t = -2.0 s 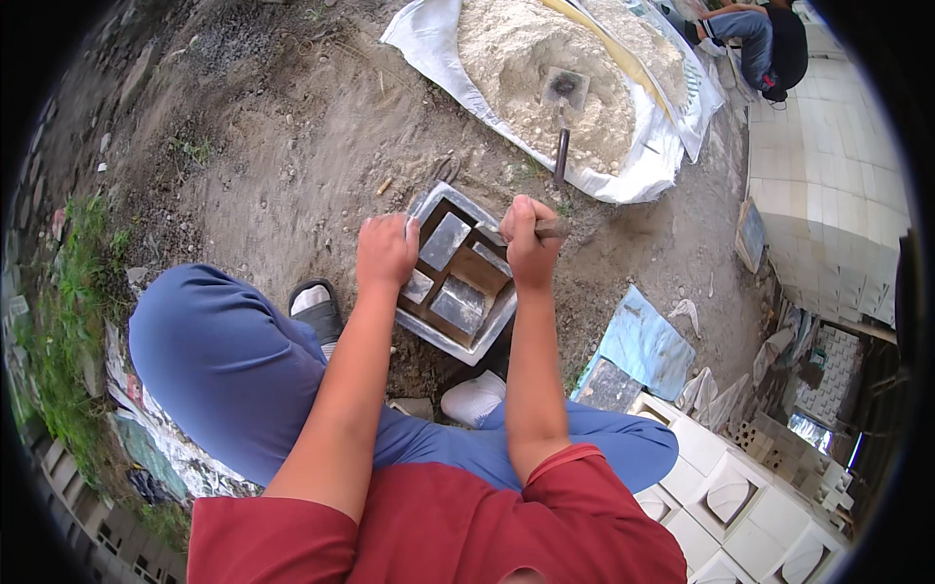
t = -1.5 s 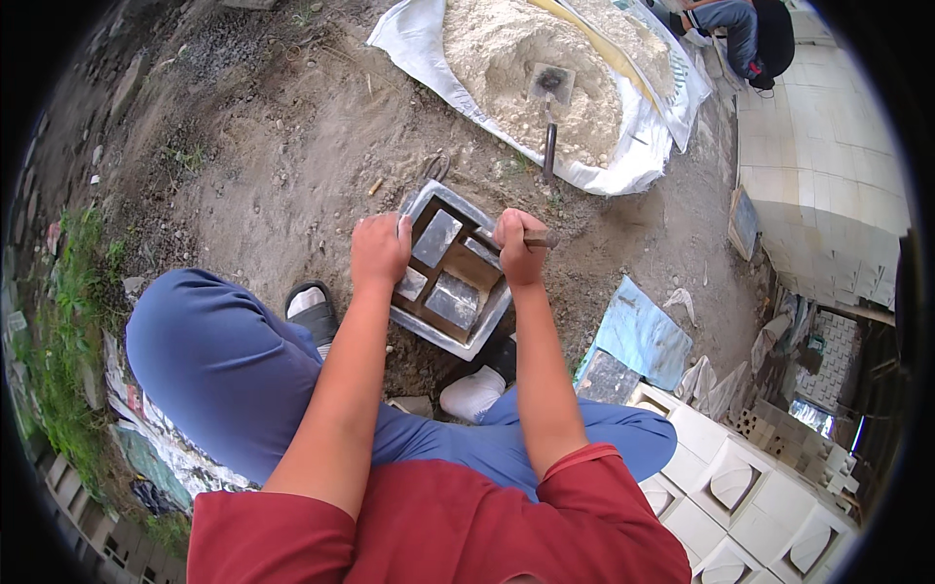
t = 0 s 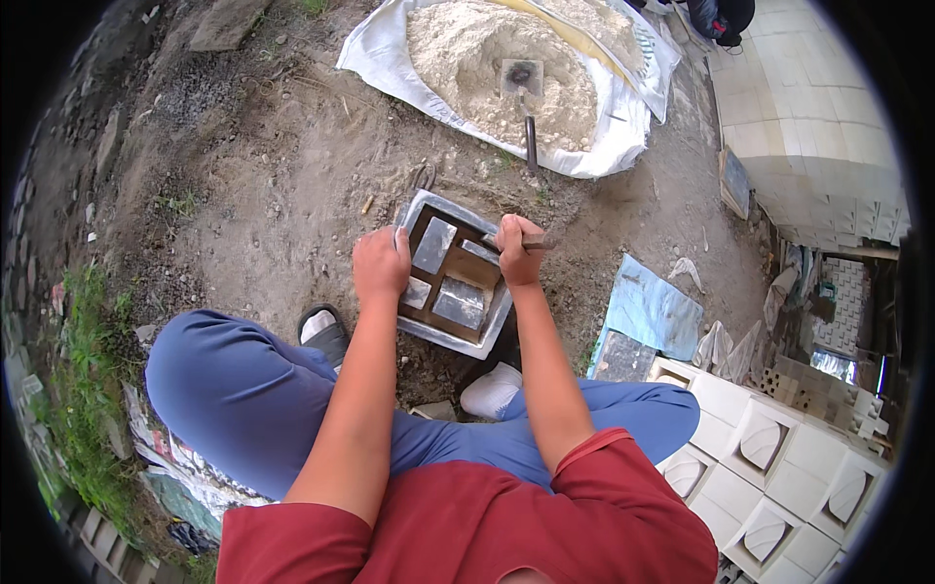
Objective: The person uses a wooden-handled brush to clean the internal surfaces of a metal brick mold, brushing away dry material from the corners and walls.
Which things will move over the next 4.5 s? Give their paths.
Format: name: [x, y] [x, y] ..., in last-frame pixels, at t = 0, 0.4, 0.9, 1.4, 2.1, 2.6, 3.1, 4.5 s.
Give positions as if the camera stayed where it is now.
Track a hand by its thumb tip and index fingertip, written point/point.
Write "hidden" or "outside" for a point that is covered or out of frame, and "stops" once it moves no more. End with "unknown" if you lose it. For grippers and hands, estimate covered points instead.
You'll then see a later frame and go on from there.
brush-like scraper with brown handle and flat metal head: [516, 241] [506, 218] [487, 230] [512, 231] [580, 251] [554, 264] [549, 262] [541, 268]
right hand: [507, 215]/[508, 241] [499, 189]/[498, 219] [474, 204]/[477, 231] [495, 197]/[493, 226] [597, 224]/[580, 249] [576, 233]/[556, 258] [556, 233]/[546, 267] [556, 238]/[551, 270]

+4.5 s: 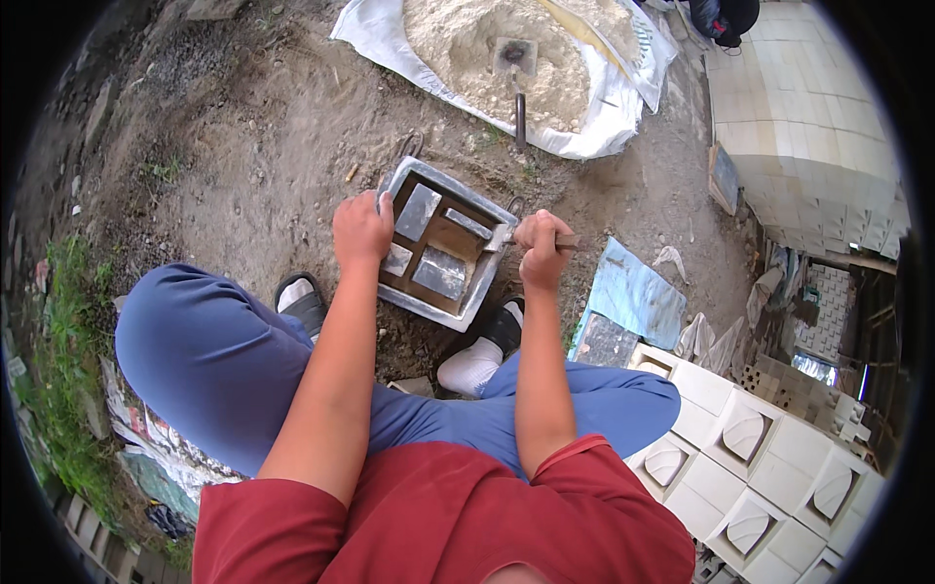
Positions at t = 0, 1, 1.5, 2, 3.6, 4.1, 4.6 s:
brush-like scraper with brown handle and flat metal head: [529, 239] [517, 255] [520, 258] [526, 241] [525, 234] [521, 245] [518, 251]
right hand: [546, 210]/[539, 242] [519, 229]/[519, 260] [525, 230]/[521, 260] [532, 205]/[534, 240] [536, 189]/[540, 220] [534, 198]/[536, 229] [529, 208]/[530, 237]

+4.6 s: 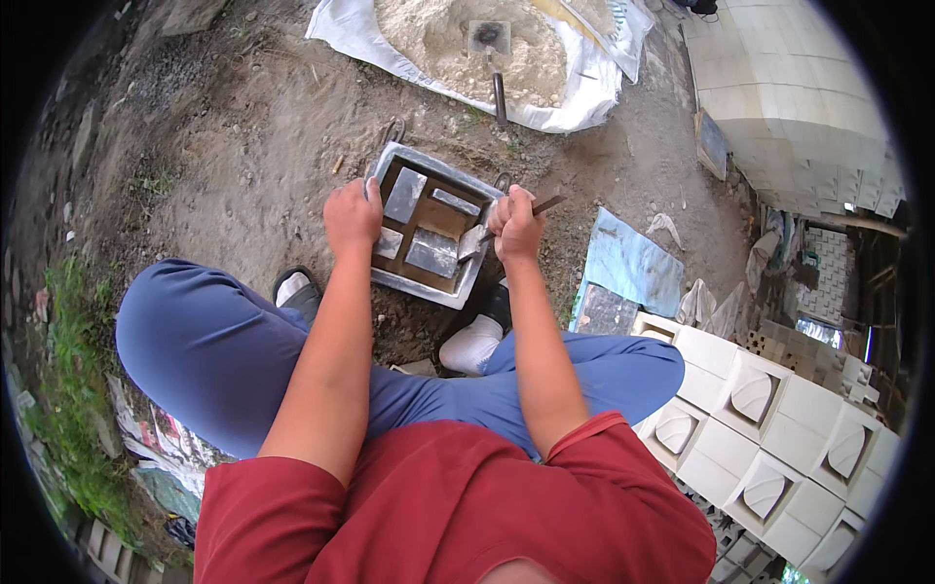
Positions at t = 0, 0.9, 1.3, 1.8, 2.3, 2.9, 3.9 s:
brush-like scraper with brown handle and flat metal head: [507, 225] [515, 228] [512, 231] [511, 236] [495, 238] [497, 235] [488, 238]
right hand: [514, 183]/[518, 210] [518, 191]/[519, 222] [520, 193]/[521, 227] [507, 200]/[501, 231] [492, 205]/[485, 234] [496, 197]/[486, 227] [482, 205]/[477, 235]

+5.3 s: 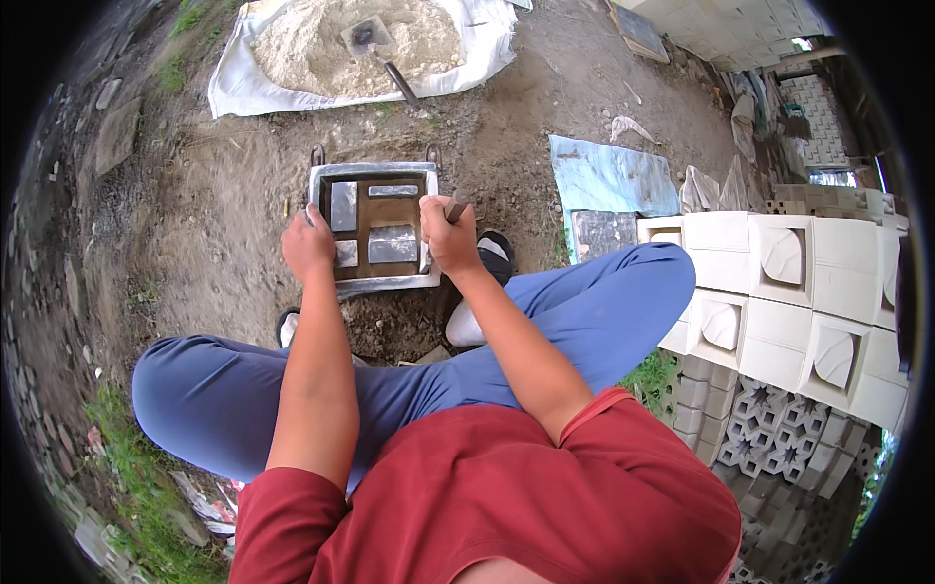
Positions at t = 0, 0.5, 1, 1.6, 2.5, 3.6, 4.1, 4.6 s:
right hand: [421, 199]/[432, 229] [420, 195]/[431, 226] [420, 197]/[432, 227] [409, 205]/[422, 233] [402, 208]/[420, 237] [419, 209]/[432, 236] [410, 198]/[427, 228] [423, 194]/[436, 224]

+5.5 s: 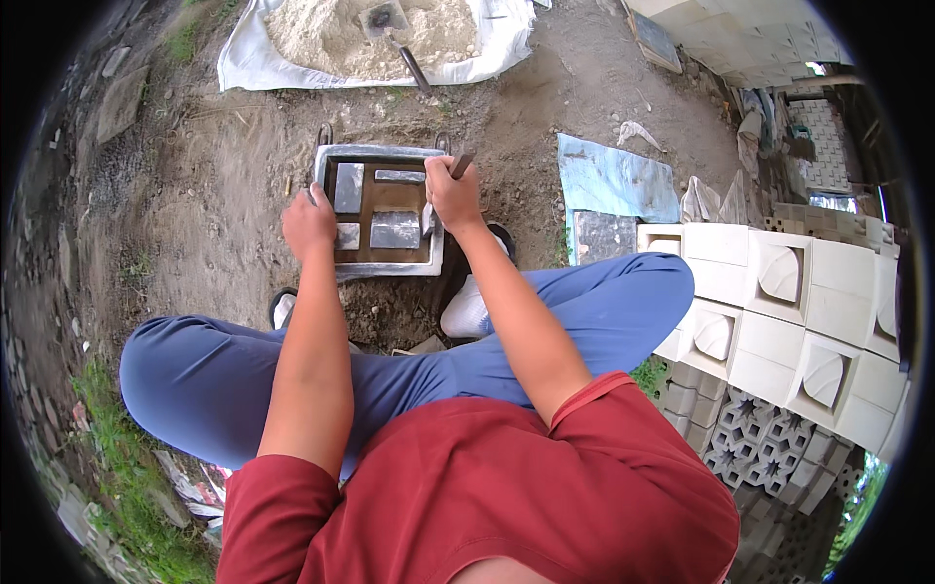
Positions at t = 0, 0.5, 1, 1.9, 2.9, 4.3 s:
right hand: [431, 157]/[438, 186] [437, 147]/[448, 173] [426, 138]/[440, 162] [419, 137]/[428, 162] [418, 150]/[427, 177] [427, 171]/[436, 199]

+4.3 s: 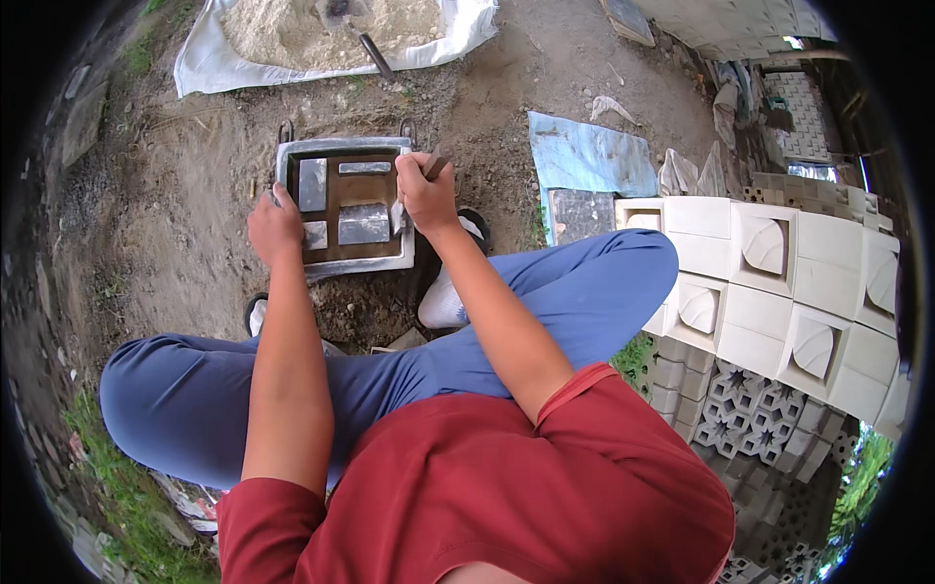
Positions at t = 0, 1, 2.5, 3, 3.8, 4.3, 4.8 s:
brush-like scraper with brown handle and flat metal head: [418, 190] [423, 213] [419, 229] [413, 221] [420, 218] [422, 222] [416, 211]
right hand: [397, 158]/[408, 186] [403, 181]/[415, 210] [393, 202]/[414, 229] [384, 200]/[406, 226] [391, 197]/[411, 226] [400, 197]/[418, 226] [388, 188]/[408, 216]

